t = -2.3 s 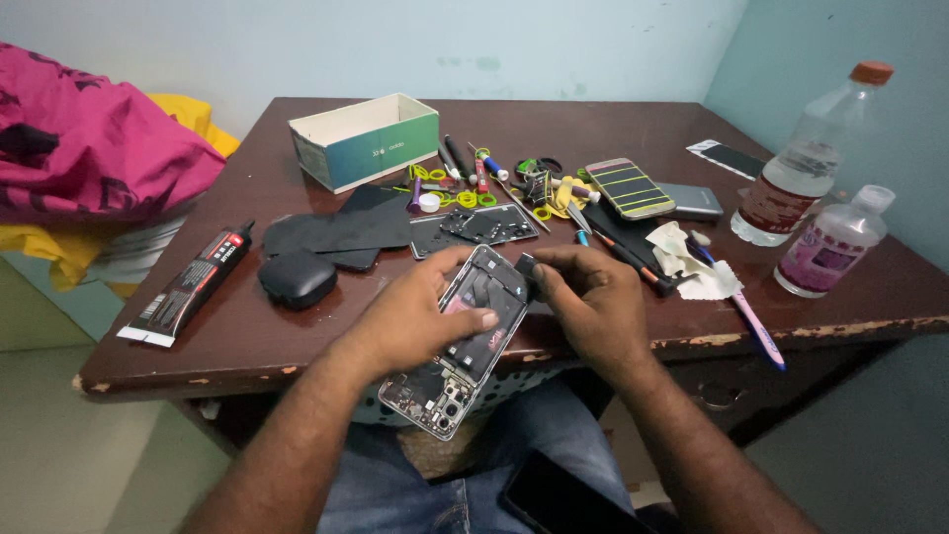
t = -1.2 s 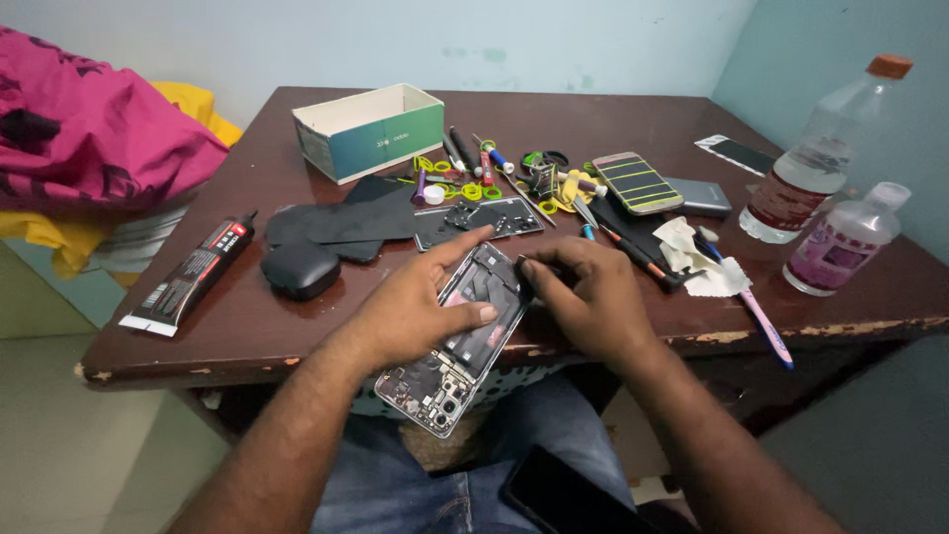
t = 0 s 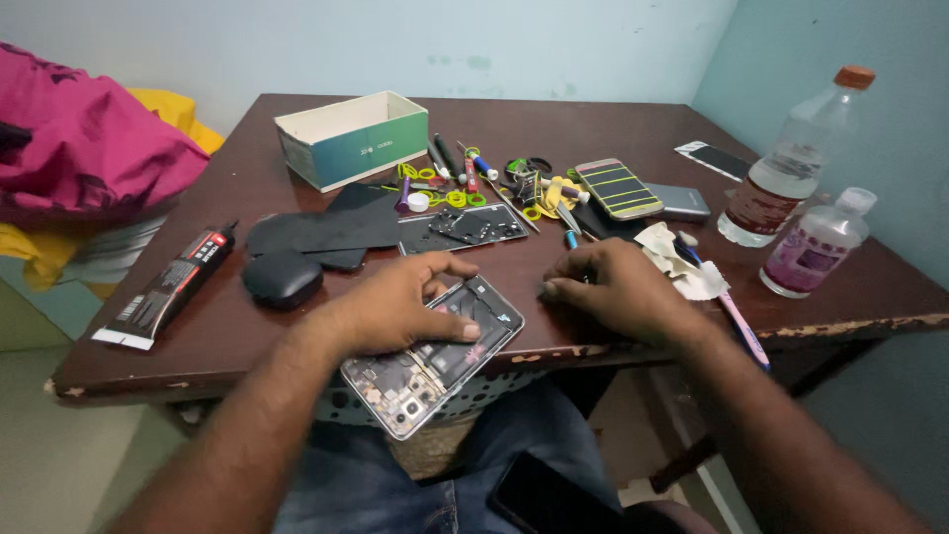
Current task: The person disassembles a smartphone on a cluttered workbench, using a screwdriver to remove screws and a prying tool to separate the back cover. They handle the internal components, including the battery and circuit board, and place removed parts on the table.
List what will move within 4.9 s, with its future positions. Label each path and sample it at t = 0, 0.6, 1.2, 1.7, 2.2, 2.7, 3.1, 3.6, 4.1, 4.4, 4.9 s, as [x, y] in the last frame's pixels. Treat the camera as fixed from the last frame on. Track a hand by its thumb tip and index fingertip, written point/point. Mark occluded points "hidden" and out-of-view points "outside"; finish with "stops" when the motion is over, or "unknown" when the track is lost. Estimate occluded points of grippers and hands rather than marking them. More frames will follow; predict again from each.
opened smartphone with exposed internals: [433, 356] [451, 307] [439, 307] stops
thin metal prying blade: [546, 294] [562, 304] stops
teal precision screwdriver: [571, 242] [576, 257] [552, 262] [550, 267] [532, 270] [528, 270] [534, 270] [543, 268] stops
left hand: [473, 337]/[478, 277] [488, 347]/[496, 260] [493, 344]/[480, 278] [501, 344]/[477, 281] stops
right hand: [556, 292]/[556, 284] [570, 266]/[575, 214] [552, 266]/[589, 192] [555, 274]/[588, 200] [530, 301]/[545, 213] [520, 301]/[537, 213] [516, 307]/[552, 211] [533, 303]/[567, 210] [526, 310]/[568, 220] [526, 307]/[568, 213] [536, 301]/[571, 203]

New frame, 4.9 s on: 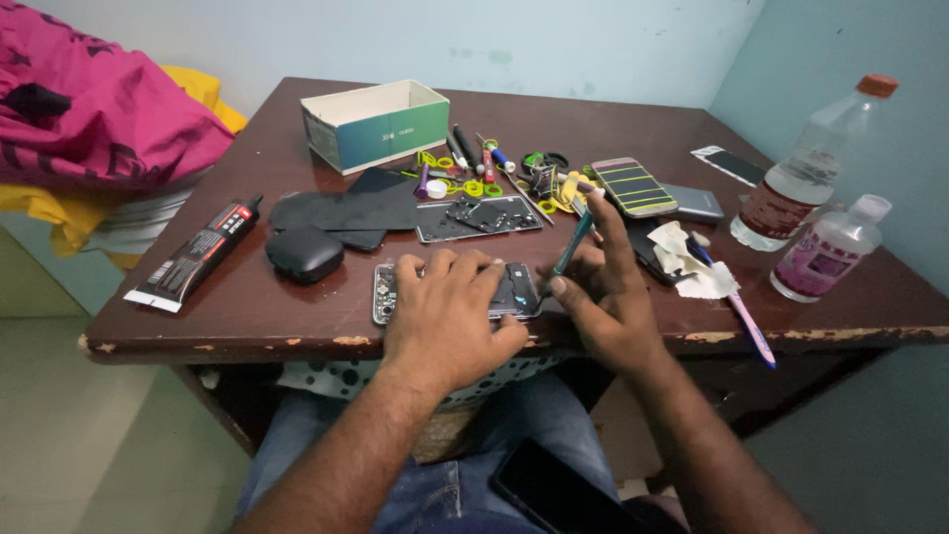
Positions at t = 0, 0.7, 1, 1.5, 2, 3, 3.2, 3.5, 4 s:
teal precision screwdriver: [569, 252] [570, 253] [569, 254] [571, 253] [574, 251] [564, 255] [562, 256] [561, 252] [548, 249]
right hand: [555, 288]/[597, 194] [546, 294]/[602, 195] [542, 289]/[605, 193] [558, 286]/[607, 192] [548, 293]/[610, 199] [548, 292]/[599, 200] [534, 298]/[586, 207] [537, 293]/[582, 200] [545, 285]/[562, 195]

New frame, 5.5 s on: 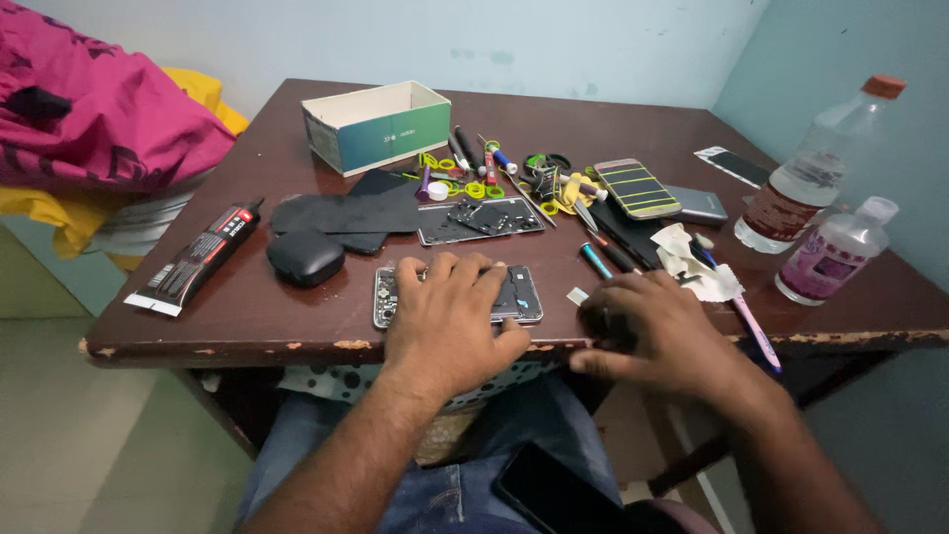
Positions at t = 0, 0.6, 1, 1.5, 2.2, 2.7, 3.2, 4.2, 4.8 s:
thin metal prying blade: [578, 297] [596, 307] [575, 282] [569, 288] [540, 319] [528, 337] [526, 342] [538, 348] [537, 351]
small black speaker module: [523, 292] [533, 309] [535, 309] [539, 326] [523, 331] [518, 333] [517, 333] [524, 332] [525, 330]
left hand: [514, 331]/[494, 268] [522, 337]/[511, 283] [531, 344]/[514, 284] [540, 374]/[525, 314] [528, 375]/[504, 313] [533, 377]/[500, 321] [526, 376]/[503, 314] stops
right hand: [577, 367]/[587, 310] [608, 308]/[611, 298] [574, 296]/[580, 250] [570, 298]/[567, 257] [558, 335]/[533, 320] [543, 342]/[532, 343] [534, 343]/[529, 342] [557, 363]/[540, 347] [538, 369]/[542, 355]

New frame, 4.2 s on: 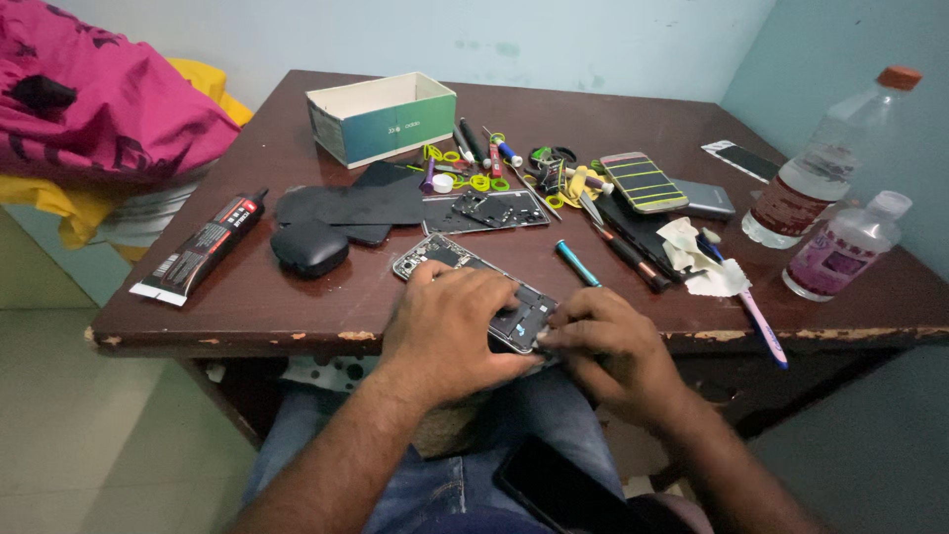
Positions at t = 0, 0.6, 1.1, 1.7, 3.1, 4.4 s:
thin metal prying blade: [543, 340] [542, 343] [545, 338] [581, 283] [570, 289] hidden
small black speaker module: [529, 323] [530, 322] [533, 322] [533, 314] [481, 209] [491, 202]
left hand: [533, 367]/[510, 304] [532, 368]/[512, 302] [527, 352]/[515, 304] [521, 341]/[514, 296] [506, 321]/[507, 304] [511, 325]/[504, 311]
right hand: [562, 355]/[546, 339] [543, 361]/[547, 347] [556, 352]/[547, 335] [579, 298]/[575, 256] [499, 206]/[482, 203] [505, 209]/[478, 183]

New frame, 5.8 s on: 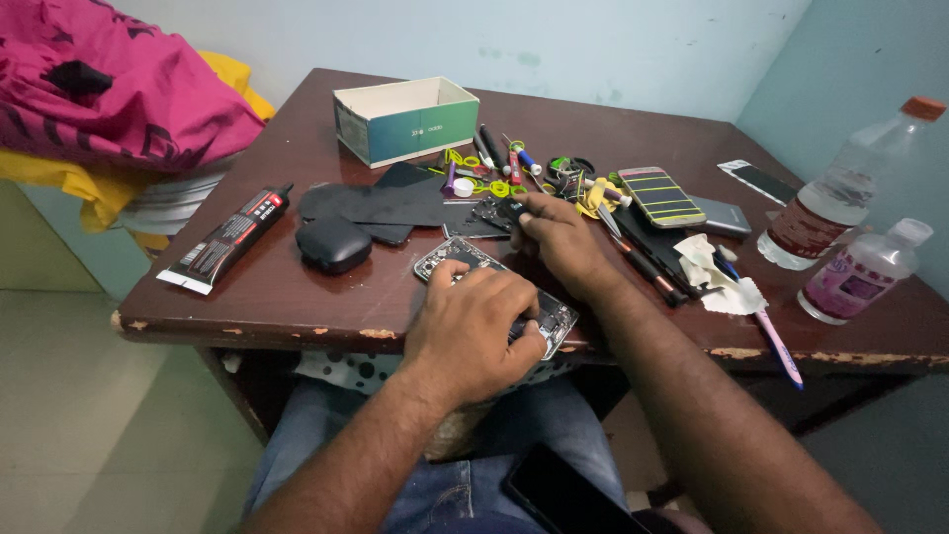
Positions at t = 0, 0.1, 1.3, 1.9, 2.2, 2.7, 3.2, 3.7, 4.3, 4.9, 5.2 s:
small black speaker module: [513, 211] [513, 211] [511, 215] [508, 222] [504, 215] [503, 212] [532, 194] [611, 255] [563, 232] [499, 235] [539, 210]
left hand: [533, 331]/[523, 318] [533, 332]/[524, 318] [490, 204]/[486, 207] [493, 212]/[479, 215] [486, 198]/[481, 209] [480, 193]/[481, 200] [485, 248]/[490, 231] [545, 375]/[515, 289] [535, 385]/[512, 297] [505, 308]/[494, 277] [467, 197]/[481, 173]
right hand: [524, 219]/[509, 202] [524, 219]/[508, 202] [512, 230]/[499, 203] [511, 236]/[501, 212] [507, 231]/[516, 178] [506, 230]/[517, 161] [540, 197]/[535, 188] [616, 251]/[616, 239] [563, 234]/[579, 229] [509, 249]/[513, 237] [544, 211]/[554, 219]

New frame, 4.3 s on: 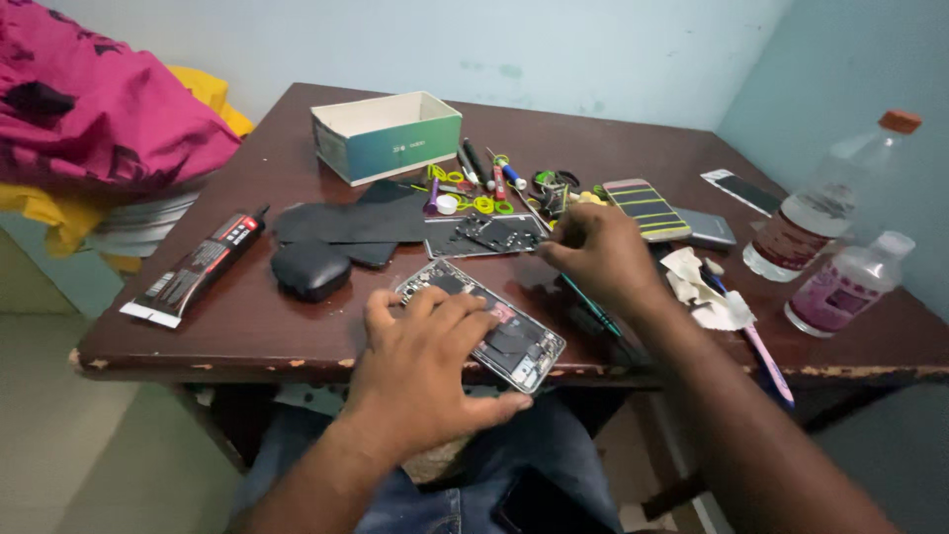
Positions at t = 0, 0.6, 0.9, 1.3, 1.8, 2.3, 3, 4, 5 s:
small black speaker module: [546, 249] [483, 253] [522, 227] [551, 241] [528, 232] [518, 227] [532, 240] [521, 286] [521, 286]
black motherboard cover plate: [488, 233] [488, 233] [488, 233] [478, 227] [488, 228] [495, 202] [480, 171] [491, 210] [492, 225]
left hand: [520, 409]/[495, 319] [488, 330]/[477, 298] [448, 216]/[463, 191] [468, 245]/[492, 208] [472, 240]/[488, 206] [488, 215]/[493, 180] [495, 174]/[501, 160] [495, 216]/[497, 161] [492, 230]/[492, 168]
right hand: [546, 251]/[562, 245] [492, 267]/[496, 254] [526, 228]/[537, 235] [552, 245]/[555, 237] [543, 232]/[548, 228] [534, 224]/[540, 228] [537, 232]/[537, 232] [528, 200]/[519, 201] [509, 223]/[512, 221]

